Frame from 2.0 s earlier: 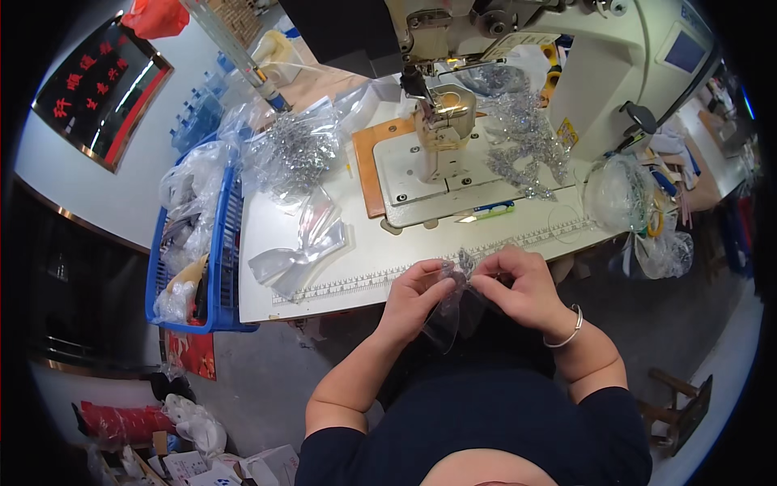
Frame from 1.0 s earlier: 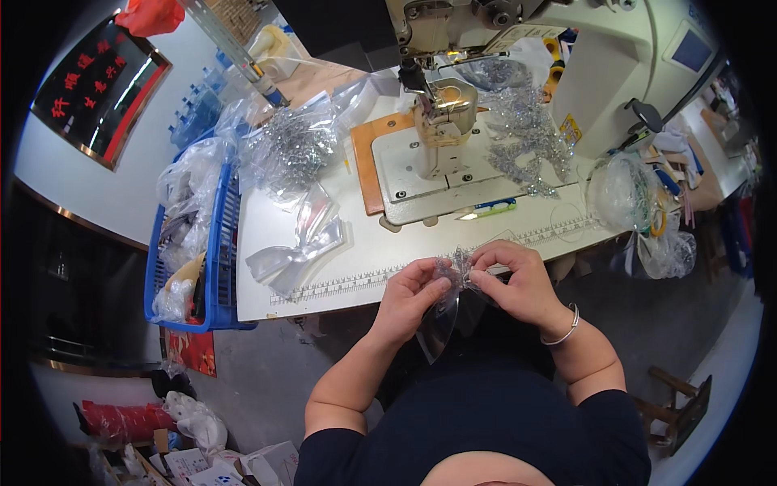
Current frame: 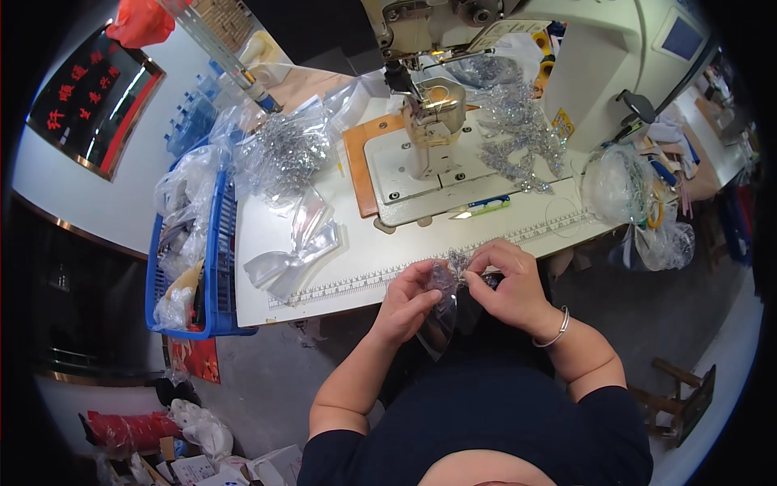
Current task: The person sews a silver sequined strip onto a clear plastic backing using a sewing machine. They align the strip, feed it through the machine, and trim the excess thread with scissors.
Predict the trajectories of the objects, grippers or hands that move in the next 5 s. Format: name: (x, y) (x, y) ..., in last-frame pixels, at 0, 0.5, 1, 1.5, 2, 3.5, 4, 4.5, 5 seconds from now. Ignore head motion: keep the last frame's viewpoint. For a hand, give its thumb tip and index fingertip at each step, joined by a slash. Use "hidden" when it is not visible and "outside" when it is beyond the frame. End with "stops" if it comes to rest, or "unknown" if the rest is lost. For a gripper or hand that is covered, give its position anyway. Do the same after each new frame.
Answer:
silver sequined bow on clear plastic backing: (454, 271) (454, 272) (453, 271) (452, 272) (455, 269) (470, 259) (459, 250) (450, 252) (447, 237)
left hand: (439, 293)/(442, 264) (438, 290)/(440, 262) (439, 289)/(441, 262) (431, 298)/(438, 263) (368, 351)/(426, 258) (449, 278)/(456, 274) (422, 282)/(414, 269) (420, 295)/(443, 223) (444, 242)/(438, 229)
right hand: (472, 276)/(479, 273) (472, 278)/(478, 274) (472, 278)/(477, 275) (473, 277)/(480, 275) (475, 274)/(481, 273) (506, 251)/(458, 253) (467, 256)/(457, 246) (460, 255)/(456, 238) (459, 242)/(451, 238)

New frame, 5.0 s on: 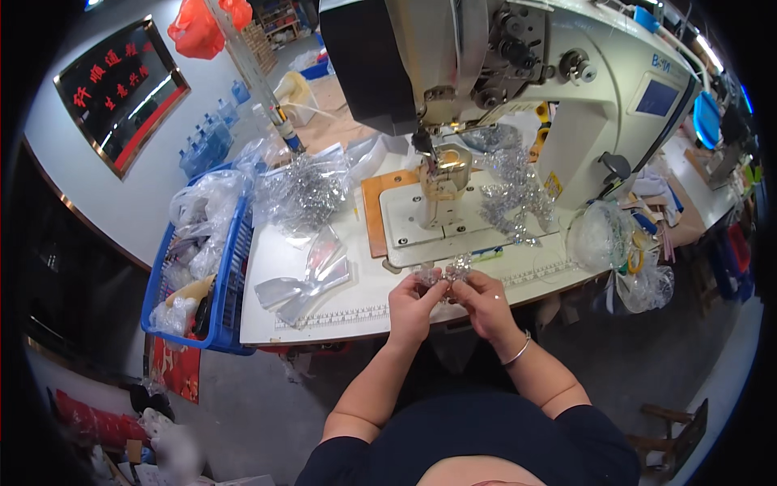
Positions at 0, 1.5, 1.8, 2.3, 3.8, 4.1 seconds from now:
silver sequined bow on clear plastic backing: (447, 278) (444, 291) (437, 284) (439, 288) (445, 324) (445, 318)
left hand: (444, 282)/(440, 271) (439, 296)/(432, 279) (436, 290)/(428, 276) (431, 299)/(423, 280) (423, 347)/(433, 342) (424, 341)/(435, 338)
right hand: (457, 282)/(450, 279) (460, 287)/(467, 282) (448, 291)/(460, 283) (453, 288)/(460, 272) (473, 338)/(449, 318) (467, 334)/(450, 314)

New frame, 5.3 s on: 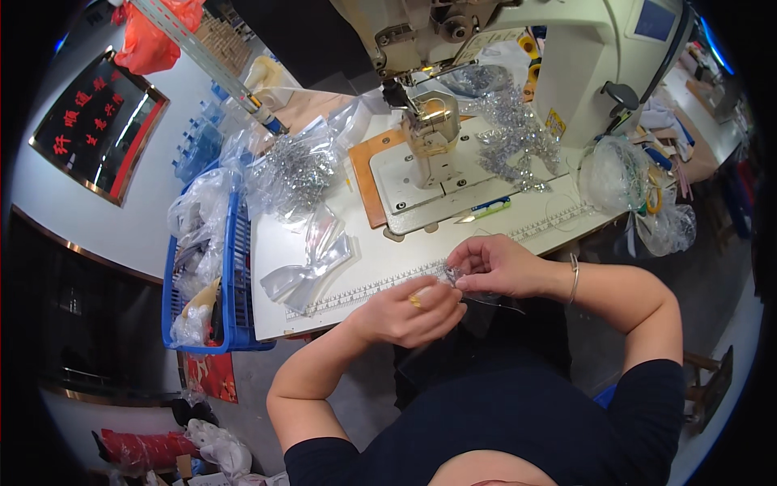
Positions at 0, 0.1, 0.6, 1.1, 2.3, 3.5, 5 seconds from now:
silver sequined bow on clear plastic backing: (450, 278) (446, 277) (449, 266) (432, 235) (425, 133) (421, 120) (440, 230)
left hand: (445, 309)/(452, 304) (436, 290)/(408, 261) (420, 275)/(448, 240) (444, 249)/(434, 219) (413, 133)/(421, 132) (401, 119)/(403, 112) (436, 243)/(433, 216)
right hand: (460, 286)/(450, 267) (462, 277)/(451, 256) (464, 261)/(462, 240) (447, 226)/(450, 207) (439, 123)/(438, 121) (435, 103)/(455, 119) (460, 225)/(457, 216)

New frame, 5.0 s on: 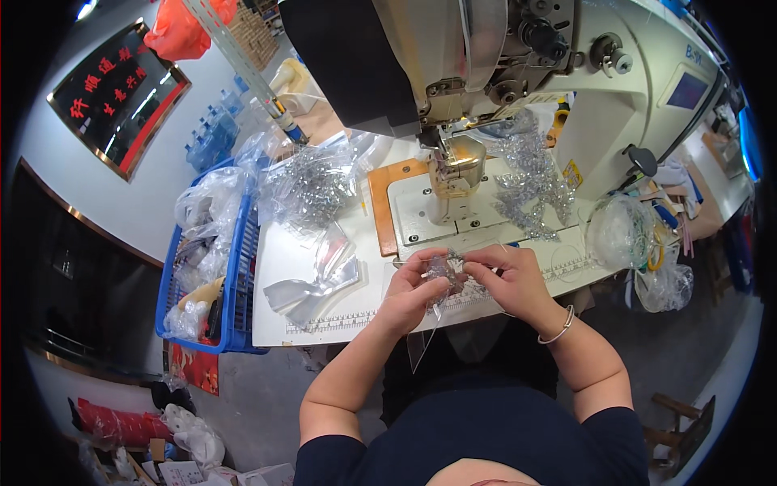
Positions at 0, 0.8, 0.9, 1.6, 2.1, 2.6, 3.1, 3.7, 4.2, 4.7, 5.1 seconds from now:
silver sequined bow on clear plastic backing: (450, 271) (452, 284) (451, 286) (451, 290) (453, 290) (450, 290) (453, 289) (451, 287) (449, 284) (443, 271) (449, 264)
left hand: (445, 283)/(445, 256) (440, 294)/(448, 277) (438, 295)/(449, 277) (435, 303)/(450, 276) (437, 304)/(449, 276) (438, 304)/(447, 276) (447, 299)/(449, 285) (439, 289)/(440, 280) (442, 289)/(439, 279) (439, 277)/(432, 267) (448, 275)/(443, 263)
right hand: (470, 269)/(468, 260) (468, 282)/(471, 277) (469, 282)/(472, 278) (468, 282)/(473, 279) (469, 286)/(474, 281) (468, 288)/(472, 282) (466, 289)/(472, 282) (470, 295)/(470, 290) (475, 292)/(468, 280) (463, 280)/(465, 267) (470, 270)/(474, 264)

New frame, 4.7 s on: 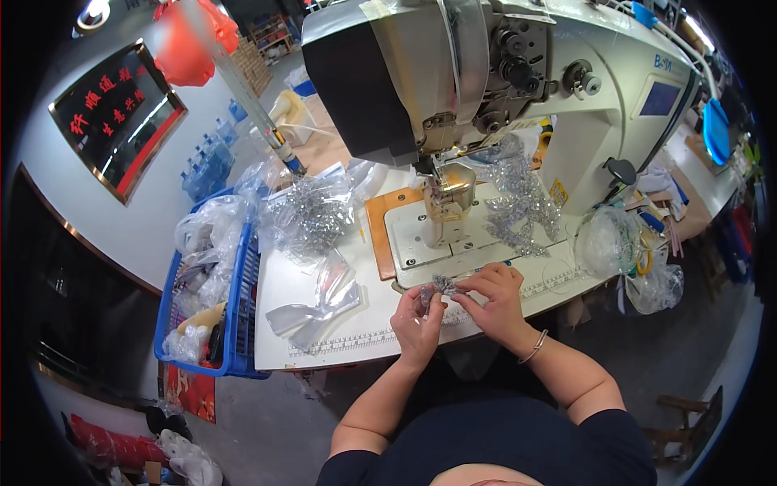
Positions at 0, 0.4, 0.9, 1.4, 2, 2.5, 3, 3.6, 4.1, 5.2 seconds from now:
silver sequined bow on clear plastic backing: (441, 290) (446, 284) (452, 260) (443, 262) (443, 269) (446, 213) (442, 200) (443, 193) stops
left hand: (437, 297)/(430, 288) (446, 294)/(441, 283) (446, 274)/(439, 249) (443, 272)/(436, 253) (445, 278)/(436, 261) (437, 215)/(440, 207) (435, 196)/(430, 192) (431, 182)/(429, 171) (422, 186)/(421, 178) (426, 189)/(426, 172)
right hand: (460, 298)/(462, 286) (467, 288)/(470, 283) (468, 265)/(472, 262) (459, 266)/(465, 262) (455, 270)/(458, 271) (453, 209)/(459, 212) (452, 189)/(460, 192) (451, 173)/(462, 186) (450, 175)/(452, 182) (451, 175)/(451, 179)

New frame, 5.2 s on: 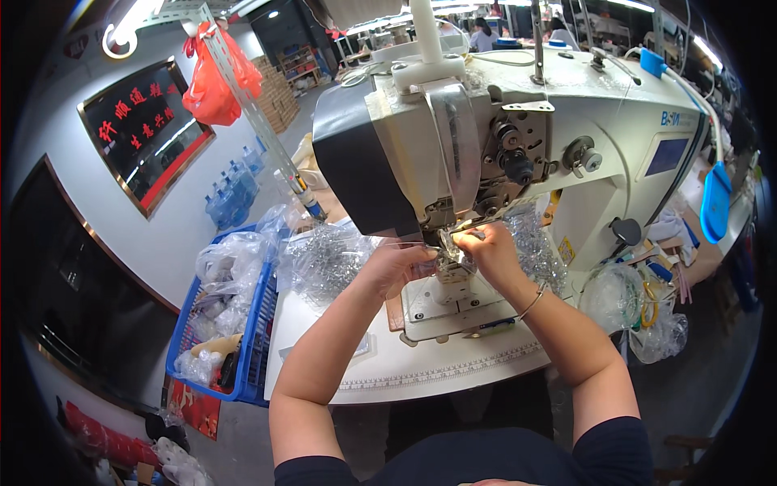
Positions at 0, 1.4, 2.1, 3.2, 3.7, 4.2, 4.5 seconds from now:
silver sequined bow on clear plastic backing: (447, 255) (437, 330) (431, 343) (429, 352) (431, 357) (452, 366) (455, 367)
blue and green thread snips: (494, 327) (487, 328) (472, 353) (460, 356) (531, 345) (477, 373) (475, 364)
left hand: (435, 252)/(435, 234) (425, 344)/(419, 321) (428, 363)/(412, 343) (428, 370)/(414, 351) (422, 373)/(422, 371) (438, 389)/(447, 389) (443, 389)/(449, 385)
right hand: (459, 239)/(459, 242) (503, 332)/(499, 316) (471, 358)/(474, 338) (465, 362)/(465, 342) (528, 349)/(529, 334) (469, 374)/(468, 371) (472, 366)/(473, 372)

